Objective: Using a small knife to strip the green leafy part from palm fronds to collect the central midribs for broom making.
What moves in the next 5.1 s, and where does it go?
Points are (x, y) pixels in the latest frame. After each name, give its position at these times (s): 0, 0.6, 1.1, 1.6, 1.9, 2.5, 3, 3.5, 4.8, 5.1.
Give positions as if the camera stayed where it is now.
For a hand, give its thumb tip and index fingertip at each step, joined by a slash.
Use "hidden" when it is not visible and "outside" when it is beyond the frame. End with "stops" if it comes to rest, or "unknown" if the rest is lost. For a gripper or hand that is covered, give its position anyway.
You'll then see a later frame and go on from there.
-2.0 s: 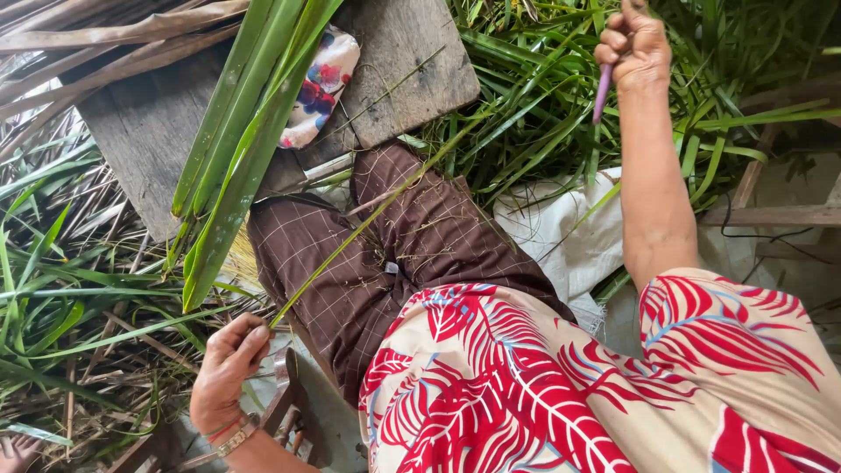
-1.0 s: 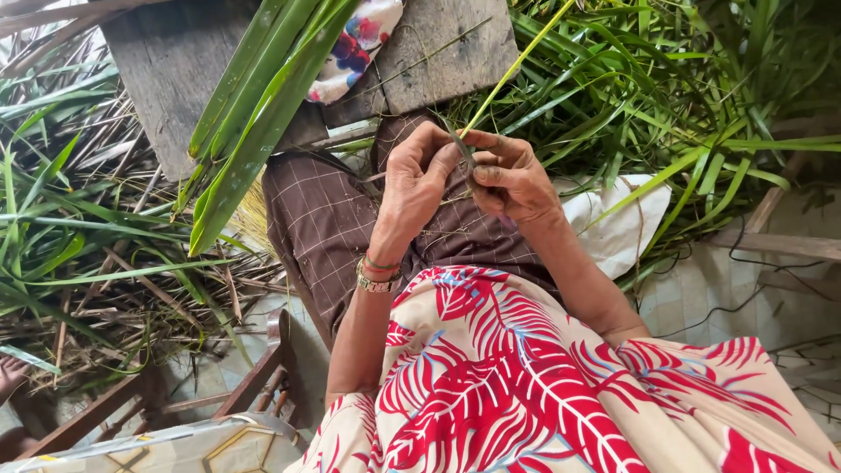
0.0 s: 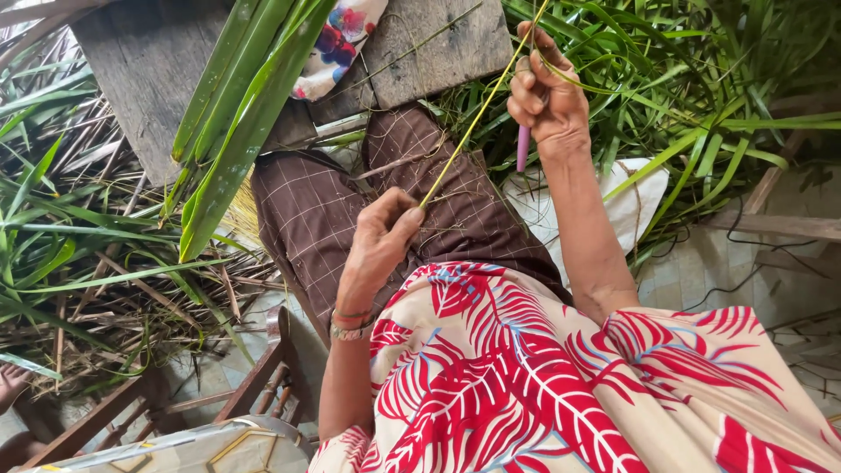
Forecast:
small knife with purple handle: (530, 102) (556, 76) (554, 85) (607, 44) (619, 47) (464, 156) (491, 140) (559, 76) stops
thin yellow-green palm midrib: (515, 59) (496, 90) (474, 118) (446, 125) (387, 109) (482, 86) (474, 104) (473, 125) stops
left hand: (421, 211)/(417, 223) (363, 258)/(361, 268) (386, 224)/(388, 233) (295, 268)/(302, 276) (316, 242)/(321, 250) (423, 169)/(433, 181) (419, 189)/(424, 207) (395, 224)/(400, 241) (389, 235)/(392, 252) (379, 245)/(381, 261)
right hand: (529, 57)/(522, 30) (565, 21)/(560, 2) (561, 28)/(556, 7) outside outside (455, 150)/(451, 124) (472, 121)/(466, 110) (560, 26)/(565, 35) (551, 30)/(542, 19) (549, 25)/(538, 16)

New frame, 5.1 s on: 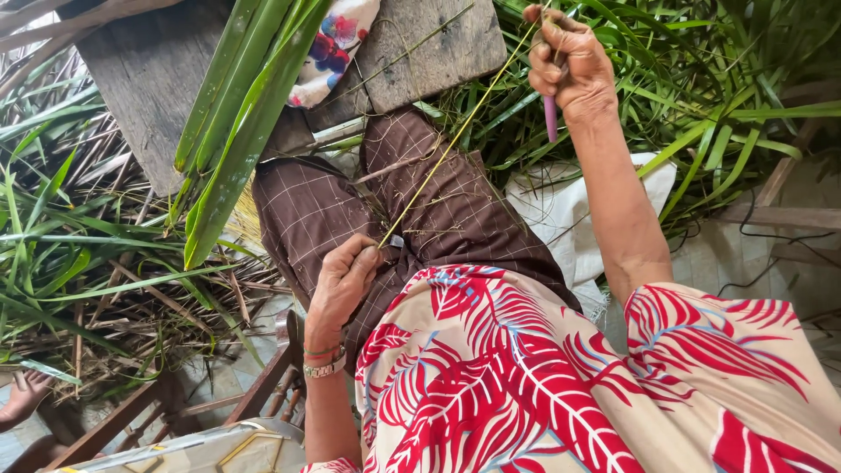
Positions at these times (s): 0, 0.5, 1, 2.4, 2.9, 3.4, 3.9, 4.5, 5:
small knife with purple handle: (549, 76) (576, 59) (598, 46) (469, 158) (497, 131) (518, 144) (503, 153) (576, 94) (552, 124)
thin yellow-green palm midrib: (467, 124) (460, 132) (464, 137) (207, 145) (314, 231) (352, 277) (424, 197) (399, 201) (429, 210)
left hand: (376, 249)/(380, 266) (349, 271)/(352, 284) (336, 289)/(337, 306) (389, 108)/(378, 109) (473, 186)/(468, 177) (459, 145)/(461, 153) (455, 155)/(462, 176) (413, 166)/(425, 187) (453, 176)/(462, 199)
right hand: (539, 25)/(528, 17) (576, 1)/outside outside (454, 149)/(443, 125) (484, 113)/(487, 93) (504, 105)/(504, 90) (490, 148)/(471, 127) (556, 61)/(554, 48) (542, 72)/(530, 70)

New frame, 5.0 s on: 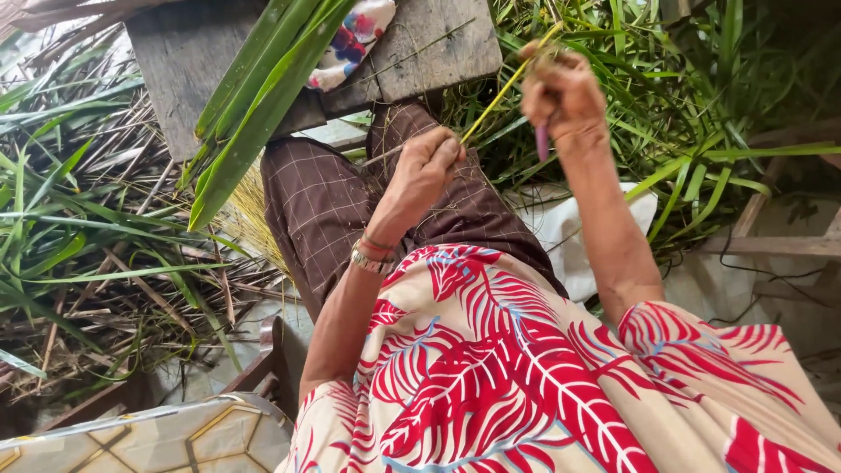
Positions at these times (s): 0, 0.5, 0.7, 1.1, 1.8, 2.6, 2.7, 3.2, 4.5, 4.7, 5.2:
small knife with purple handle: (541, 105) (477, 143) (553, 105) (487, 147) (591, 92) (538, 116) (552, 108) (479, 160) (523, 146) (578, 112) (593, 177)
thin yellow-green palm midrib: (431, 177) (447, 151) (427, 187) (449, 160) (407, 208) (417, 201) (416, 200) (415, 196) (390, 211) (346, 215) (114, 102)
left hand: (454, 142)/(461, 163) (455, 134)/(458, 139) (447, 156)/(454, 174) (460, 136)/(472, 149) (434, 166)/(440, 171) (446, 168)/(446, 178) (438, 171)/(435, 179) (444, 159)/(441, 168) (417, 187)/(414, 199) (363, 193)/(363, 193) (95, 131)/(150, 138)
right hand: (533, 58)/(523, 57) (476, 146)/(467, 124) (551, 55)/(542, 51) (479, 145)/(474, 120) (582, 63)/(582, 47) (530, 86)/(530, 80) (557, 78)/(551, 70) (465, 149)/(452, 143) (508, 114)/(499, 109) (570, 96)/(586, 81) (585, 148)/(581, 144)

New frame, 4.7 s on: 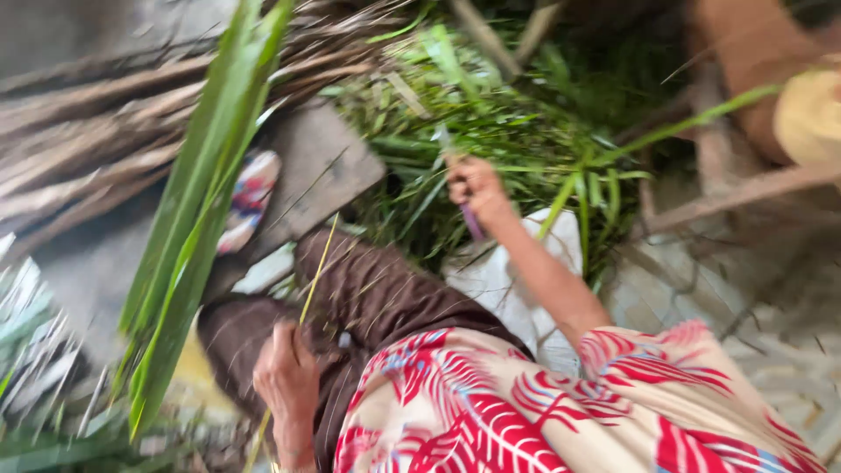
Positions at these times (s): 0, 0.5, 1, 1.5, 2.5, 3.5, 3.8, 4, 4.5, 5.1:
small knife with purple handle: (460, 188) (499, 230) (476, 256) (447, 243) (323, 320) (291, 339) (292, 340) (292, 339) (307, 256) (511, 116)
thin yellow-green palm midrib: (286, 361) outside hidden hidden hidden hidden hidden hidden hidden hidden
green palm leaflet with yellow midrib: hidden hidden hidden hidden (190, 283) (202, 291) (203, 290) (206, 288) (256, 237) (259, 219)
left hand: (296, 333)/(296, 333) outside/(47, 394) (83, 439)/(51, 446) (161, 403)/(102, 428) (199, 356)/(222, 355) (223, 343)/(218, 353) (223, 343)/(219, 353) (223, 343)/(221, 351) (249, 334)/(247, 343) (244, 318)/(239, 324)
right hand: (447, 178)/(454, 163) (482, 210)/(477, 208) (461, 242)/(459, 241) (430, 233)/(428, 234) (318, 322)/(307, 319) (289, 342)/(286, 347) (290, 343)/(289, 345) (289, 341)/(286, 343) (281, 246)/(277, 238) (483, 89)/(502, 89)

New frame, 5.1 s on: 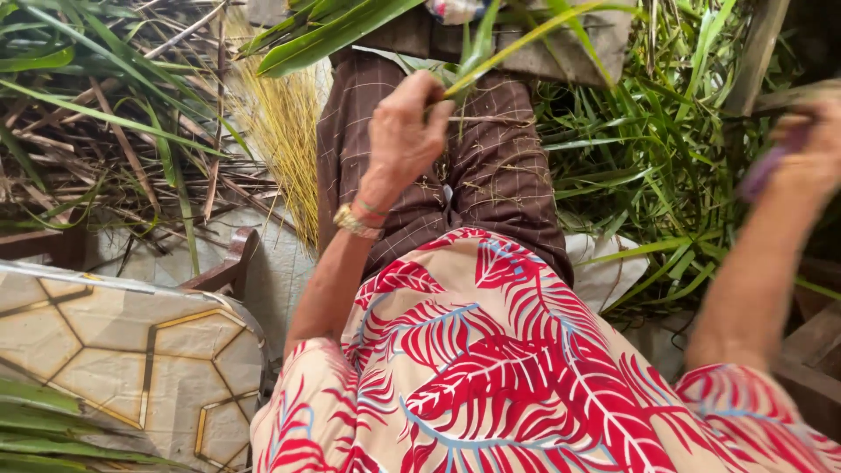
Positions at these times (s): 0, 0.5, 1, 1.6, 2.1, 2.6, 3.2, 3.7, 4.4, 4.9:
small knife with purple handle: (786, 147) (603, 127) (620, 163) (619, 174) (578, 163) (572, 149) (644, 127) (609, 159) (511, 155) (550, 145)
green palm leaflet with yellow midrib: (565, 18) (705, 61) (690, 40) (631, 57) (643, 68) (613, 64) (567, 107) (541, 63) (587, 64) (560, 87)
left hand: (445, 99)/(438, 100) (574, 130)/(572, 129) (620, 102)/(625, 96) (576, 108)/(574, 115) (571, 122)/(566, 129) (537, 130)/(531, 139) (368, 188)/(364, 195) (411, 141)/(411, 146) (500, 129)/(502, 132) (427, 167)/(423, 175)
right hand: (795, 98)/(817, 116) (625, 98)/(603, 97) (614, 141)/(621, 147) (611, 170)/(615, 149) (578, 151)/(579, 123) (572, 119)/(575, 96) (661, 90)/(670, 78) (597, 134)/(615, 101) (510, 142)/(513, 118) (552, 106)/(551, 82)

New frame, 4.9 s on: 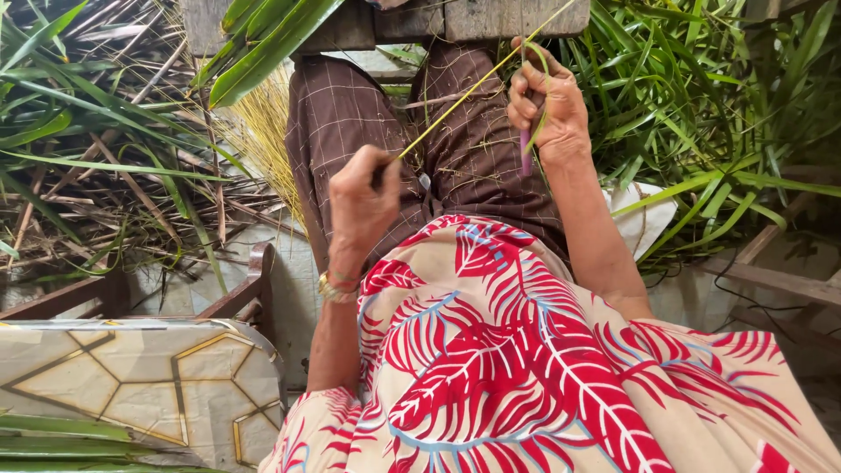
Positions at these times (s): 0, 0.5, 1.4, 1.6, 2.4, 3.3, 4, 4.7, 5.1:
small knife with purple handle: (526, 112) (621, 73) (532, 112) (570, 96) (494, 139) (583, 96) (576, 99) (469, 137) (511, 122)
green palm leaflet with yellow midrib: (519, 49) (492, 52) (505, 69) (489, 83) (531, 72) (482, 104) (352, 42) (318, 150) (349, 181)
left hand: (394, 163)/(391, 172) (330, 171)/(330, 175) (369, 169)/(368, 174) (316, 193)/(317, 192) (388, 180)/(393, 176) (295, 215)/(301, 217) (305, 169)/(307, 162) (436, 132)/(431, 118) (427, 138)/(428, 142)
right hand: (520, 68)/(514, 43) (627, 33)/(631, 13) (532, 69)/(524, 49) (581, 48)/(579, 33) (482, 125)/(483, 107) (591, 49)/(585, 35) (568, 63)/(566, 50) (465, 120)/(452, 103) (503, 109)/(497, 103)

